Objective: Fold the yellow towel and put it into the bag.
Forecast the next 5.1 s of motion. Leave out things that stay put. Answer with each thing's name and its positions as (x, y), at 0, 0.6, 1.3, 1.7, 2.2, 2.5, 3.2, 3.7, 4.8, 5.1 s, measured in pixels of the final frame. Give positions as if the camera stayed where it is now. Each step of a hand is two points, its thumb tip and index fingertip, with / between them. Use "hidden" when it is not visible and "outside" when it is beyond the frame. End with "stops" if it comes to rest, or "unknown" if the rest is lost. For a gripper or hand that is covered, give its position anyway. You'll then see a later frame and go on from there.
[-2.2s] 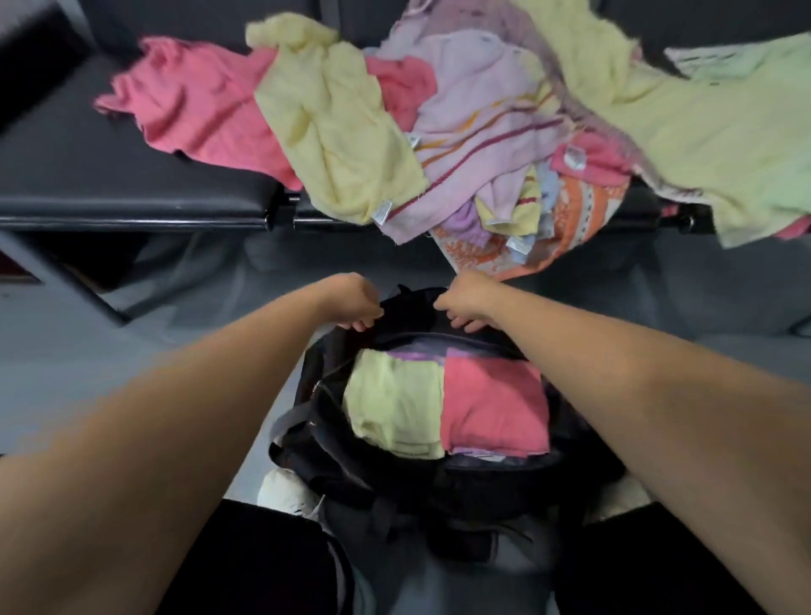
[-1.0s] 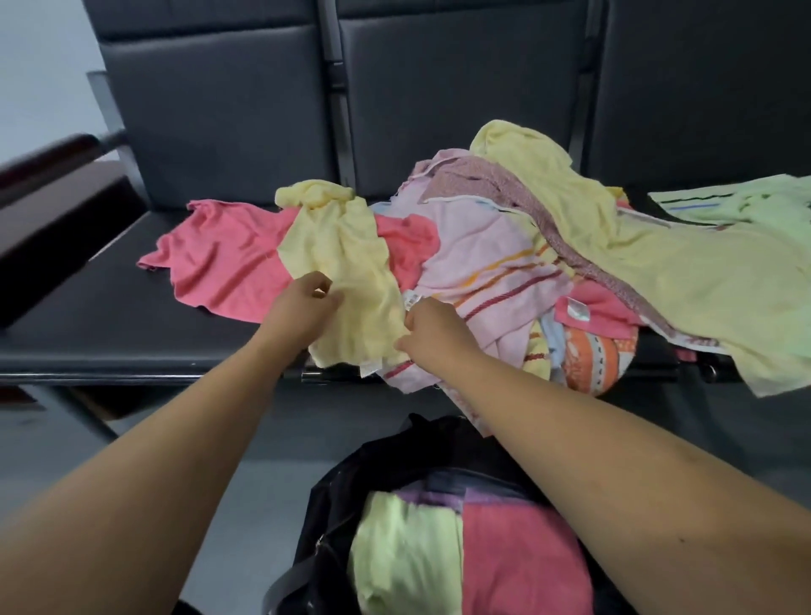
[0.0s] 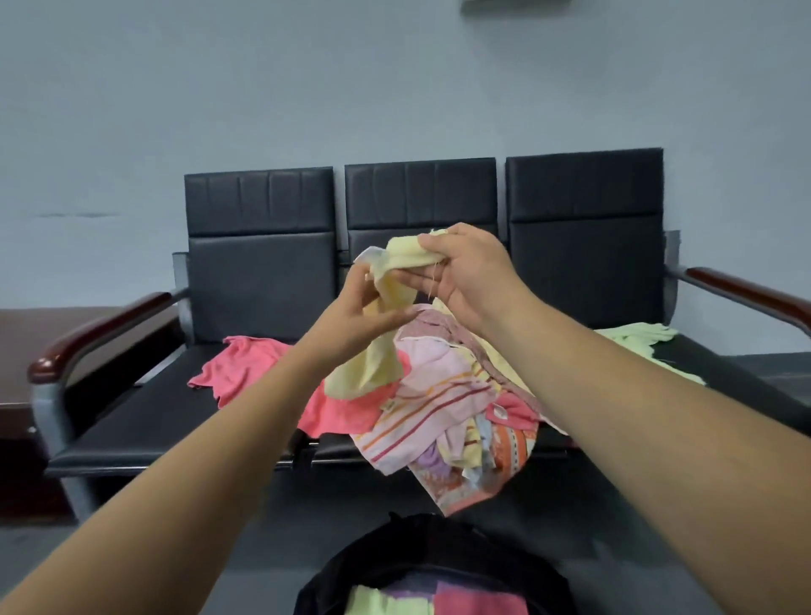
yellow towel: (380, 311) (411, 372) (398, 284) (449, 377) (466, 423) (426, 434) (444, 434) (440, 429) (436, 444) (441, 443)
left hand: (414, 306)/(394, 273) (334, 333)/(324, 344) (329, 81)/(338, 109) (335, 191)/(346, 187) (422, 243)/(418, 255) (427, 265)/(412, 278) (380, 268)/(356, 279) (390, 261)/(392, 268) (418, 367)/(443, 371) (413, 358)/(434, 359)
right hand: (419, 241)/(426, 239) (533, 272)/(531, 270) (543, 83)/(541, 72) (541, 190)/(548, 188) (501, 235)/(482, 234) (427, 284)/(437, 291) (479, 273)/(491, 279) (495, 271)/(501, 257) (464, 359)/(453, 378) (453, 399)/(439, 405)

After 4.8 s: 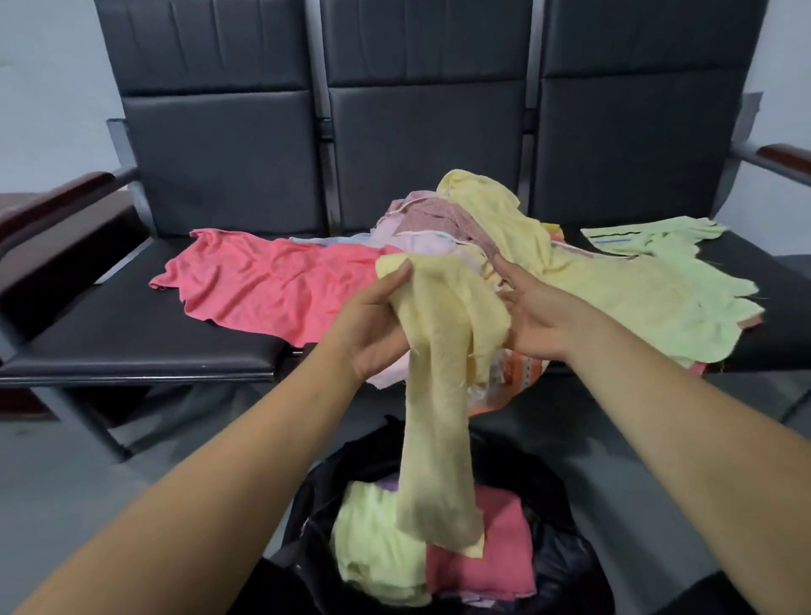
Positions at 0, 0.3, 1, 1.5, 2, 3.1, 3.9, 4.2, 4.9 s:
yellow towel: (440, 368) (447, 366) (438, 363) (444, 383) (437, 367) (447, 362) (443, 365) (454, 359) (445, 332)
left hand: (420, 270)/(452, 275) (412, 258)/(440, 259) (409, 286)/(426, 284) (396, 301)/(405, 311) (384, 301)/(382, 312) (381, 288)/(382, 288) (391, 284)/(377, 298) (384, 281)/(389, 278) (366, 255)/(378, 249)
right hand: (482, 259)/(464, 284) (464, 312)/(446, 319) (479, 289)/(457, 291) (485, 296)/(469, 298) (486, 300)/(486, 293) (501, 282)/(504, 279) (503, 296)/(503, 292) (508, 289)/(500, 282) (480, 296)/(495, 236)

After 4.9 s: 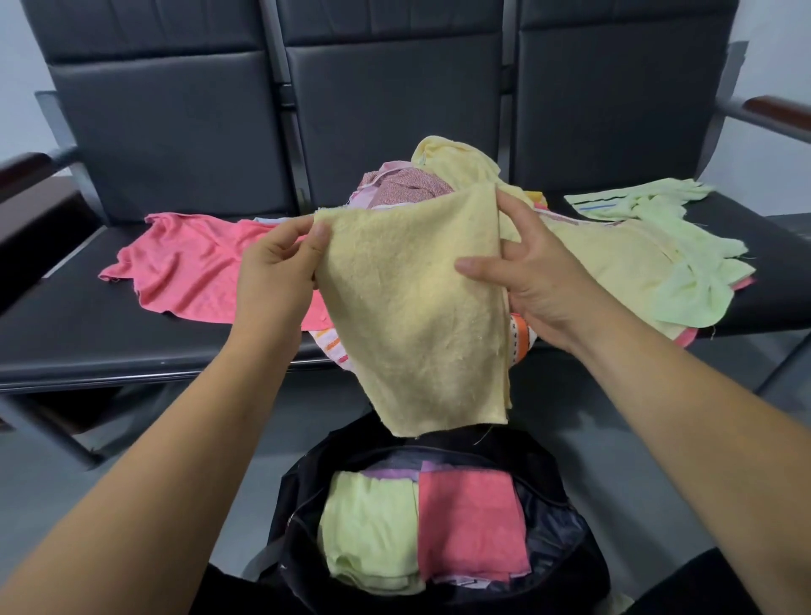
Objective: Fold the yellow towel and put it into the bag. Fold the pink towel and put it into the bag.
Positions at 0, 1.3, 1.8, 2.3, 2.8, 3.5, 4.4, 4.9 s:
yellow towel: hidden (429, 352) (419, 355) (434, 377) (431, 363) (446, 384) (491, 544) (474, 506)
left hand: (326, 227)/(339, 219) (393, 289)/(384, 281) (389, 305)/(388, 302) (395, 309)/(395, 272) (392, 288)/(390, 283) (388, 324)/(390, 287) (436, 487)/(430, 482) (448, 498)/(426, 503)
right hand: (458, 268)/(473, 199) (463, 291)/(477, 265) (452, 298)/(464, 289) (469, 277)/(455, 272) (471, 276)/(473, 281) (491, 295)/(486, 279) (516, 497)/(521, 492) (495, 492)/(522, 493)

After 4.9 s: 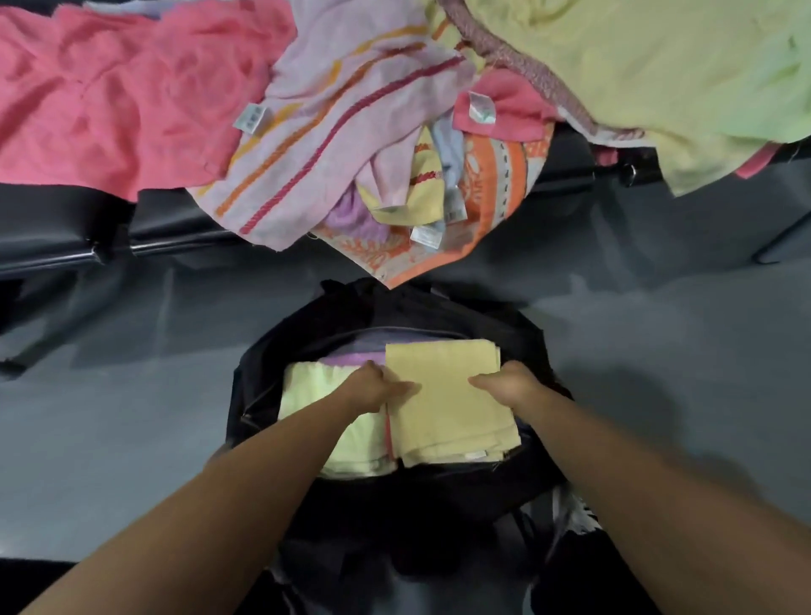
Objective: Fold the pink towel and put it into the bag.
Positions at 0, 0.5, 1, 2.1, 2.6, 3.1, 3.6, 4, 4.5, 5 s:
yellow towel: (446, 399) (454, 417) (511, 530) stops
light pink striped towel: (342, 120) (342, 120) (366, 61) (349, 82) (450, 158) (405, 119) (390, 261) (404, 256) (388, 262) (425, 276)
left hand: (418, 386)/(395, 391) (398, 365)/(396, 369) (347, 133)/(320, 104) (297, 141)/(321, 144) (423, 51)/(446, 99) (471, 146)/(467, 140) (358, 71)/(390, 89) (419, 141)/(432, 107) (385, 20)/(390, 88) (352, 96)/(344, 60)
right hand: (473, 375)/(502, 371) (498, 366)/(505, 363) (465, 108)/(479, 110) (467, 57)/(444, 54) (454, 91)/(436, 74) outside/(447, 95) (409, 167)/(398, 192) (432, 70)/(413, 104) (439, 54)/(462, 72) (537, 92)/(485, 117)

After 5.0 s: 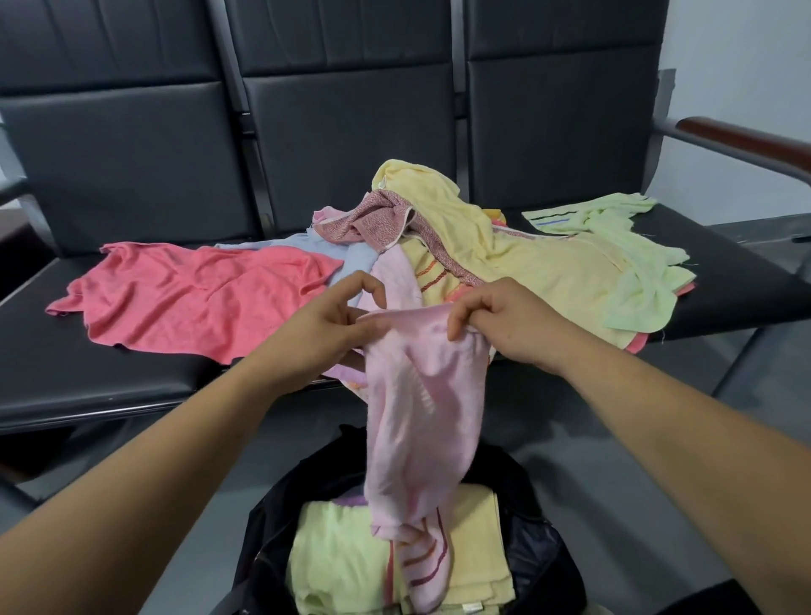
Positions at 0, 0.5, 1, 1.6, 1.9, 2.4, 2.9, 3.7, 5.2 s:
light pink striped towel: (421, 412) (402, 414) (406, 411) (417, 397) (411, 410) (397, 395) (391, 302) (389, 278) (389, 345)
left hand: (386, 325)/(384, 315) (367, 315)/(389, 317) (376, 321)/(342, 331) (354, 298)/(369, 305) (343, 310)/(340, 321) (336, 293)/(329, 309) (257, 61)/(258, 81) outside (332, 236)/(362, 247)
right hand: (474, 321)/(448, 335) (408, 371)/(420, 373) (440, 330)/(454, 334) (438, 319)/(433, 339) (443, 344)/(462, 337) (451, 294)/(447, 288) (451, 78)/(475, 89) outside (384, 278)/(374, 284)

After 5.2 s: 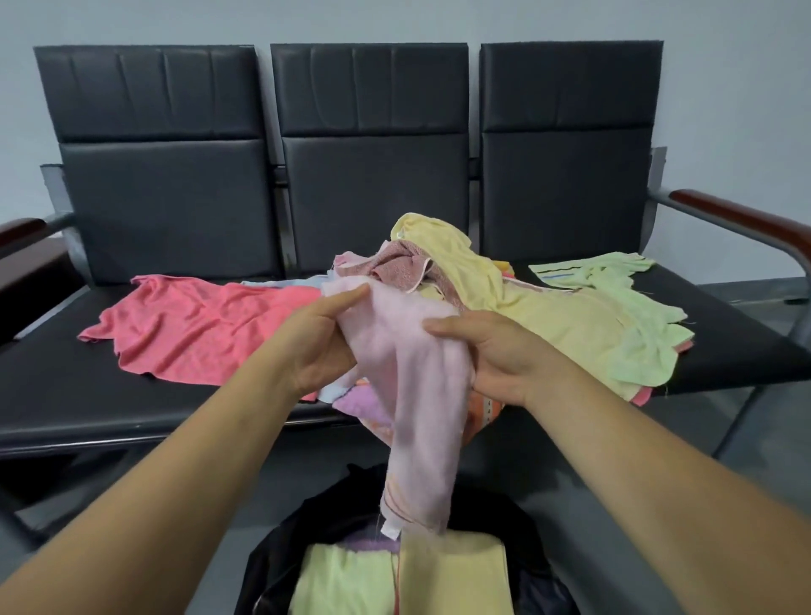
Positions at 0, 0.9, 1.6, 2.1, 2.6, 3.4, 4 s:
light pink striped towel: (418, 387) (392, 397) (409, 439) (421, 417) (433, 412) (411, 422) (413, 365)
left hand: (373, 287)/(395, 296) (365, 312)/(381, 291) (359, 349)/(364, 334) (368, 339)/(379, 322) (354, 327)/(366, 322) (351, 346)/(352, 334) (355, 304)/(351, 265)
right hand: (419, 326)/(406, 330) (450, 331)/(434, 326) (460, 335)/(452, 327) (464, 332)/(453, 325) (471, 320)/(452, 316) (472, 341)/(471, 331) (456, 337)/(469, 262)

